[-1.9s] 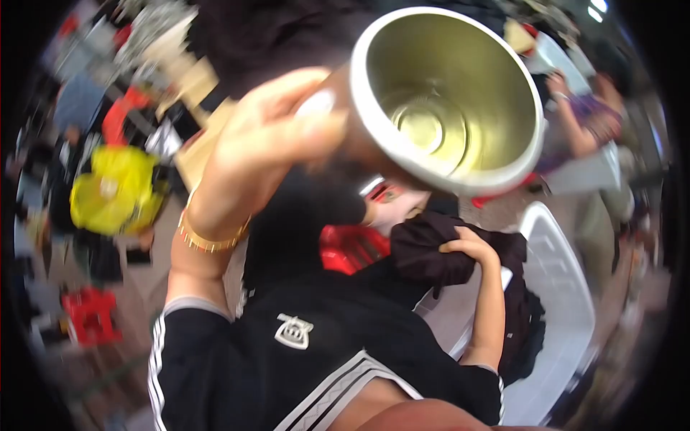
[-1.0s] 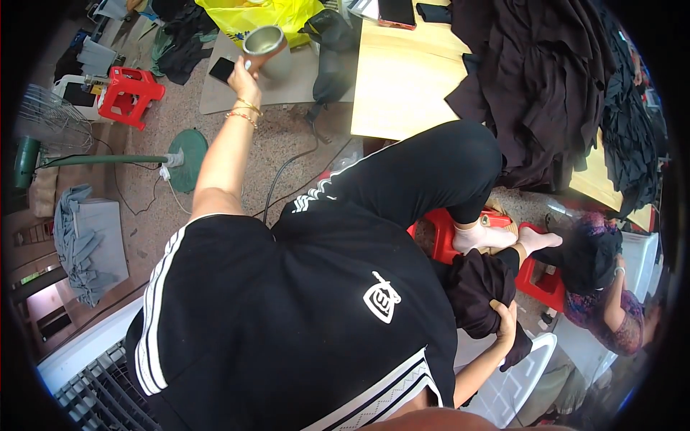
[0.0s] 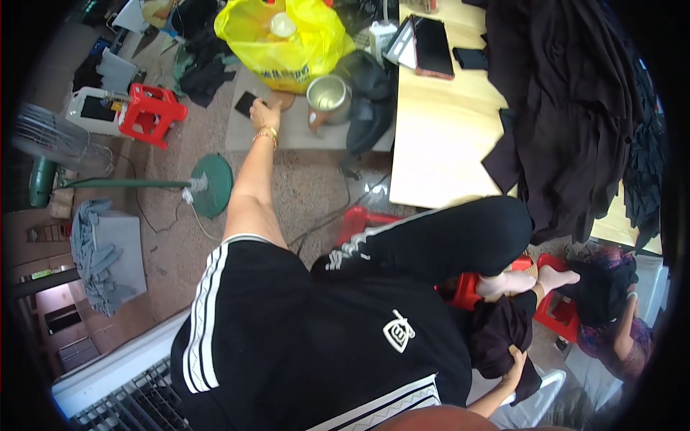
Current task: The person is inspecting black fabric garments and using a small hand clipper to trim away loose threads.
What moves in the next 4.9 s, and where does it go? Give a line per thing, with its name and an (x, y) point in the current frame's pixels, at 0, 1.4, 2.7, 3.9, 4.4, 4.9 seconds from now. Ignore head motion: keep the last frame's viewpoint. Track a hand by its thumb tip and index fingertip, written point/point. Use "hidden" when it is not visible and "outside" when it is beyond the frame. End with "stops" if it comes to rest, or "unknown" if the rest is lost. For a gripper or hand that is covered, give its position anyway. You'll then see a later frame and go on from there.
round brown mug lid: (282, 100) (330, 91) stops
dark buttoned garment: (502, 336) (496, 333) (488, 335) (493, 349) stops
left hand: (281, 102)/(262, 100) (335, 96)/(315, 70) (442, 77)/(436, 50) (479, 319)/(481, 315) (468, 324)/(469, 319) (458, 296)/(458, 285)
right hand: (514, 350)/(520, 334) (505, 345)/(509, 327) (490, 336)/(500, 327) (501, 348)/(504, 334) (502, 352)/(506, 339) (501, 356)/(505, 348)

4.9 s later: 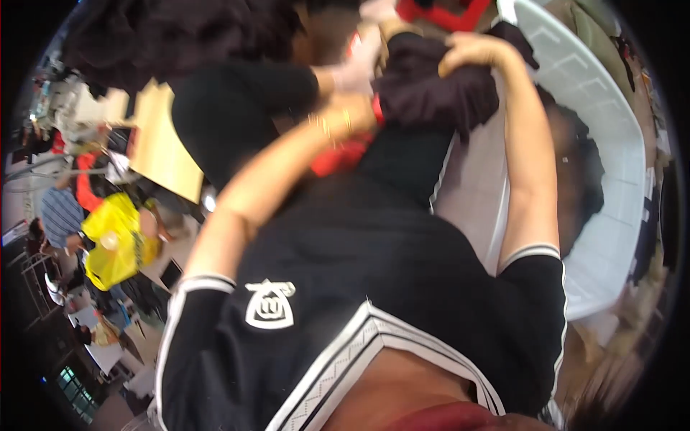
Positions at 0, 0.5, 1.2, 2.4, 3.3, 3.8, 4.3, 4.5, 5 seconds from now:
dark buttoned garment: (437, 86) (434, 85) (457, 38) (317, 42) (401, 107) (403, 105) (394, 94) stops
small thread clipper: hidden hidden hidden outside (490, 61) (504, 70) (459, 72) (449, 73) (441, 74)
left hand: (370, 122)/(360, 120) (343, 122)/(341, 126) (381, 38)/(389, 39) (303, 16)/outside (408, 54)/(426, 75) (409, 83)/(416, 80) (401, 65)/(409, 63) (403, 65)/(414, 62) (406, 70)/(414, 65)
right hand: (445, 74)/(443, 68) (439, 57)/(437, 59) (510, 1)/outside (327, 21)/outside (467, 60)/(468, 61) (480, 66)/(479, 65) (448, 80)/(446, 64) (439, 81)/(436, 59) (436, 84)/(430, 59)

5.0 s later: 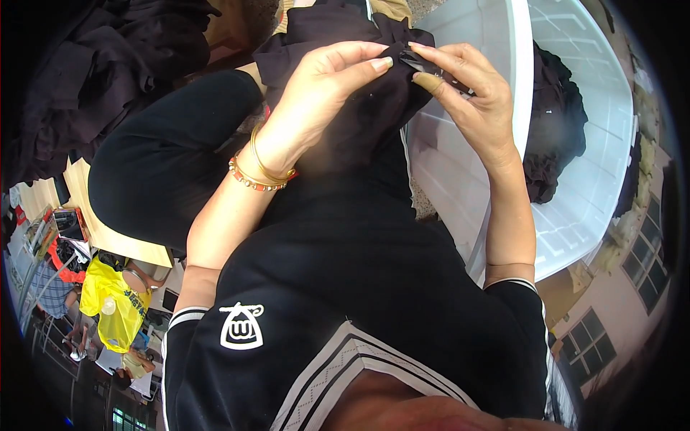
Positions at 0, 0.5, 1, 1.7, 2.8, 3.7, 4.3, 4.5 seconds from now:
dark buttoned garment: (361, 102) (362, 103) (361, 108) (379, 76) (369, 86) (402, 54) (403, 65) (402, 70)
small thread clipper: (431, 69) (426, 65) (427, 67) (432, 97) (467, 52) (468, 100) (515, 43) (507, 51)
left hand: (380, 64)/(391, 51) (378, 64)/(389, 54) (382, 66)/(393, 54) (379, 46)/(382, 20) (332, 26)/(362, 24) outside (347, 12)/(376, 3) (354, 17)/(372, 15)
right hand: (423, 80)/(417, 49) (424, 78)/(418, 46) (426, 77)/(418, 50) (375, 110)/(409, 68) (440, 63)/(427, 57) (435, 81)/(453, 68) (489, 45)/(491, 30) (494, 54)/(500, 29)

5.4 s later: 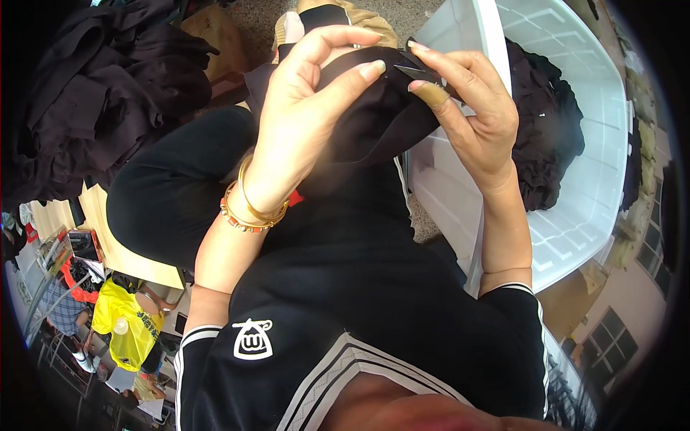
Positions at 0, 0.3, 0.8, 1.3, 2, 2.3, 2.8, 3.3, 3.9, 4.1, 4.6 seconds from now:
dark buttoned garment: (377, 113) (380, 117) (383, 120) (384, 110) (381, 122) (380, 127) (378, 129) (375, 131) (381, 129) (383, 116) (370, 119)
small thread clipper: (426, 78) (424, 77) (428, 76) (485, 75) (420, 94) (419, 95) (422, 98) (419, 96) (435, 98) (471, 70) (433, 81)
left hand: (373, 69)/(375, 39) (374, 72)/(378, 42) (376, 77)/(383, 50) (347, 74)/(363, 71) unknown
right hand: (413, 90)/(417, 52) (414, 94)/(417, 57) (419, 93)/(419, 61) (455, 67)/(460, 57) (411, 107)/(402, 73) (409, 109)/(402, 75) (410, 113)/(402, 78) (414, 111)/(401, 82) (405, 104)/(402, 84) (436, 82)/(436, 71) (412, 94)/(410, 60)

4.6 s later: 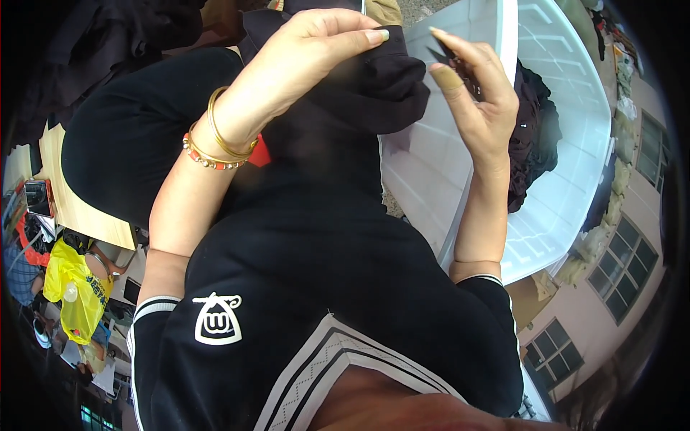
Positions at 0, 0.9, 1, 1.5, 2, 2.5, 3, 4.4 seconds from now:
dark buttoned garment: (356, 92) (367, 68) (333, 65) hidden hidden hidden hidden hidden
small thread clipper: (453, 62) (483, 57) (483, 55) (492, 48) (498, 63) (547, 117) hidden hidden
bunch of dark garments: hidden hidden hidden hidden hidden hidden (436, 116) (418, 89)
left hand: (379, 36)/(388, 34) (354, 100)/(353, 33) (306, 121)/(301, 100) unknown
right hand: (427, 69)/(436, 38) (468, 63)/(477, 39) (471, 64)/(481, 39) (484, 56)/(493, 35) (488, 68)/(492, 45) (545, 106)/(536, 95) (451, 106)/(462, 120) (416, 75)/(437, 69)

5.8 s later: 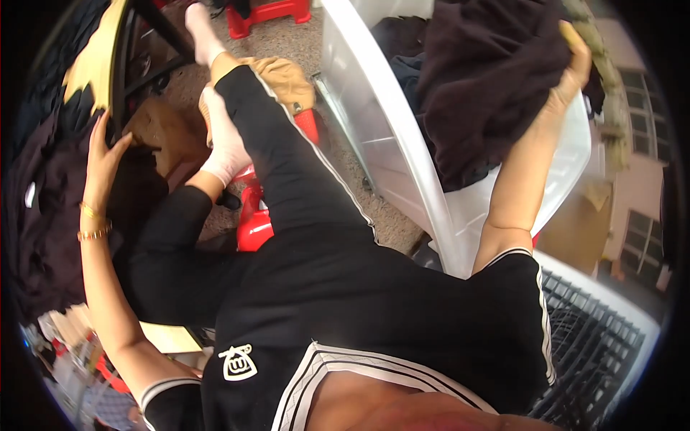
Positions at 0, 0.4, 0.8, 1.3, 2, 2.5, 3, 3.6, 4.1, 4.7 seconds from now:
small thread clipper: hidden hidden hidden (507, 101) (466, 91) (475, 110) hidden hidden hidden hidden
bunch of dark garments: (491, 86) (367, 61) (306, 116) (332, 91) (332, 91) (332, 91) (332, 91) (332, 91) (332, 91) hidden
dark garment with white label: hidden hidden hidden (451, 91) (451, 91) (458, 97) (473, 109) (514, 136) (595, 149) (77, 245)
left hand: (123, 131)/(109, 105) (121, 118)/(104, 93) (126, 127)/(111, 102) (123, 148)/(114, 117) (122, 160)/(116, 121) (130, 149)/(124, 111) (141, 134)/(131, 95) (142, 129)/(131, 91) (148, 120)/(132, 78) (90, 137)/(74, 106)

